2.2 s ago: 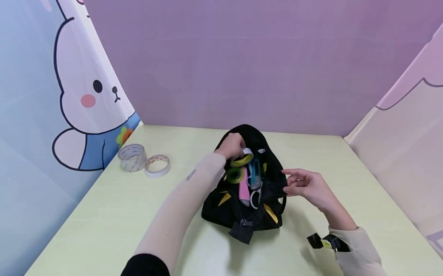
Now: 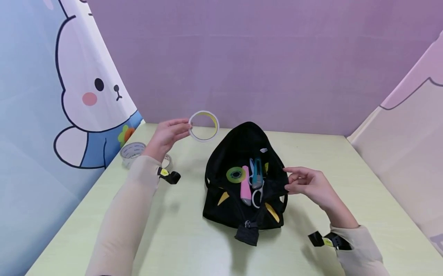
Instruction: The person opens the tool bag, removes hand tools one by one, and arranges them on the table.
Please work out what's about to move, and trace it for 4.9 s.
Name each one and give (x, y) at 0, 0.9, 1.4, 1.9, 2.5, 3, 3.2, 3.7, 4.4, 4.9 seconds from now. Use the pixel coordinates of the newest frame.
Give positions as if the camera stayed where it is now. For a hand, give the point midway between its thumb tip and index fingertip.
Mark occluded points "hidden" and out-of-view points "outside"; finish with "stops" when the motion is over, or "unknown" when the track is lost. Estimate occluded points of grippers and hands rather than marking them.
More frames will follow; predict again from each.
white tape roll with yellow core: (204, 126) (185, 153) (187, 161) (187, 164) (184, 167) stops
left hand: (188, 123) (172, 151) (174, 156) (176, 157) (174, 158) (172, 150) (178, 142) (203, 127) (249, 124) (259, 144)

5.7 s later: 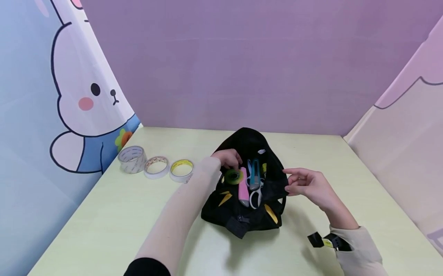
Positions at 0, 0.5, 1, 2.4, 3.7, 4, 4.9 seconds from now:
small green tape roll: (233, 176) (233, 177) (238, 179) (248, 155) (189, 142) (166, 148) (111, 176)
left hand: (240, 168) (238, 175) (243, 176) (248, 149) (183, 136) (160, 142) (104, 172)

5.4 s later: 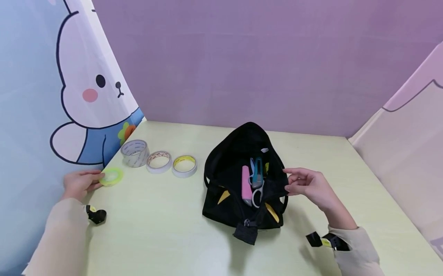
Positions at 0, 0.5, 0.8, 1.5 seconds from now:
left hand: (102, 173) (101, 176) (99, 176) (115, 151)

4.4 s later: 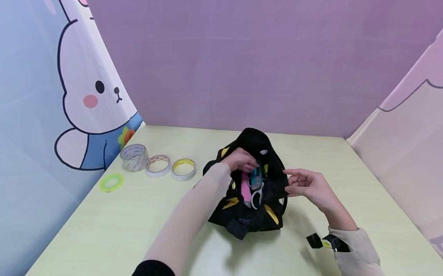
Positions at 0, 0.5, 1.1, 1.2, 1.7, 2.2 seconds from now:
teal utility knife: (256, 176) (258, 175) (257, 172) (257, 172) (258, 172) (252, 167)
left hand: (257, 165) (255, 177) (255, 179) (255, 179) (256, 178) (251, 173)

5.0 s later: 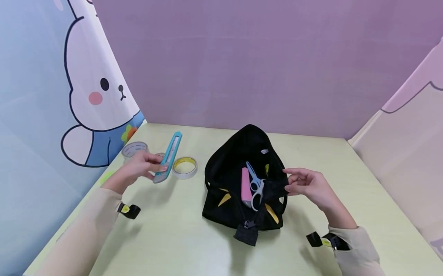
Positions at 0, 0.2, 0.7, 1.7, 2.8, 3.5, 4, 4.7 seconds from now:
teal utility knife: (168, 157) (156, 168) (130, 188) (122, 193) stops
left hand: (166, 166) (154, 177) (123, 195) (116, 200) (170, 153) (229, 130) (255, 128) (267, 153)

